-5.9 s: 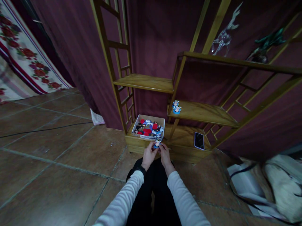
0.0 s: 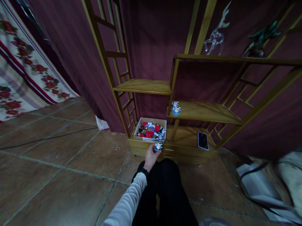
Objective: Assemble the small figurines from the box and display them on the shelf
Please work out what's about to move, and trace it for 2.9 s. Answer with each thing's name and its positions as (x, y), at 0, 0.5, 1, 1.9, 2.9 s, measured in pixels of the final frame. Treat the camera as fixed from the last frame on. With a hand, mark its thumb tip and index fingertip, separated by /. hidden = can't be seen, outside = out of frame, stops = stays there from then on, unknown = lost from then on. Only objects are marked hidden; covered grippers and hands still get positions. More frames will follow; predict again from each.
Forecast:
left hand: (161, 151)/(157, 146) (161, 151)/(158, 145) (161, 151)/(157, 145) (159, 151)/(158, 144) (161, 157)/(165, 145)

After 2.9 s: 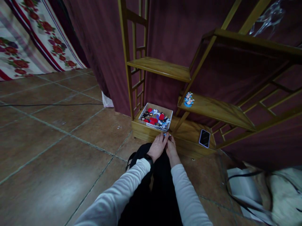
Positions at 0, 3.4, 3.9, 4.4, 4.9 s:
small white figurine on a blue base: (166, 135) (245, 117) (246, 117) (246, 120) (246, 120)
right hand: (166, 137)/(167, 134) (245, 119)/(243, 114) (245, 118)/(243, 114) (265, 114)/(258, 110) (220, 138)/(217, 133)

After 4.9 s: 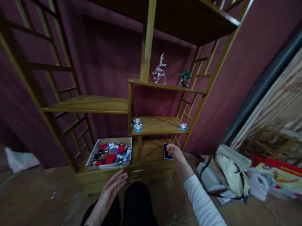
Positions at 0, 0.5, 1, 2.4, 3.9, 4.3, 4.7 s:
round blue figurine base: hidden hidden hidden hidden (117, 149) (114, 147) (111, 148)
left hand: (121, 179)/(123, 170) (109, 178)/(107, 174) (94, 152)/(92, 150) (106, 146)/(106, 145) (105, 148)/(105, 146) (112, 148)/(112, 148) (114, 151)/(112, 146)
right hand: (171, 151)/(168, 148) (135, 168)/(132, 166) (125, 155)/(122, 153) (124, 153)/(123, 151) (116, 151)/(117, 147) (112, 150)/(113, 146) (116, 152)/(115, 148)

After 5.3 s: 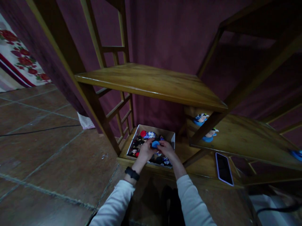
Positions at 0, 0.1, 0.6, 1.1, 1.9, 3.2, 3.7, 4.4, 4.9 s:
round blue figurine base: (155, 144) (155, 144) (132, 132) (131, 130) (137, 131) (149, 138) (149, 139) (147, 140) (147, 141)
small purple and white figurine: hidden hidden hidden hidden (150, 136) (156, 139) (155, 140) (152, 141) (152, 142)
left hand: (157, 149)/(156, 141) (157, 147)/(155, 145) (134, 132)/(131, 132) (133, 131)/(131, 130) (137, 132)/(136, 130) (150, 137)/(150, 138) (150, 138)/(150, 140) (148, 143)/(148, 141) (149, 145)/(149, 142)
right hand: (156, 146)/(154, 145) (155, 147)/(154, 146) (163, 141)/(160, 140) (151, 138)/(146, 135) (151, 137)/(151, 133) (156, 140)/(155, 136) (156, 141)/(154, 138) (153, 143)/(150, 139) (152, 144)/(150, 140)

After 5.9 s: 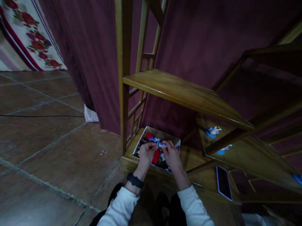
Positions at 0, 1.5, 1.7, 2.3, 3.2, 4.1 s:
round blue figurine base: (159, 144) (158, 143) (160, 144) (164, 158) (182, 163) (171, 166)
small purple and white figurine: (163, 145) (160, 145) (161, 148) (165, 153) (183, 170) (172, 161)
left hand: (159, 146)/(158, 146) (158, 148)/(155, 141) (159, 148)/(157, 142) (165, 155)/(163, 153) (182, 168)/(181, 158) (172, 164)/(169, 160)
right hand: (164, 147)/(161, 142) (160, 147)/(161, 142) (163, 148)/(162, 144) (168, 157)/(167, 153) (187, 169)/(186, 165) (175, 166)/(173, 162)

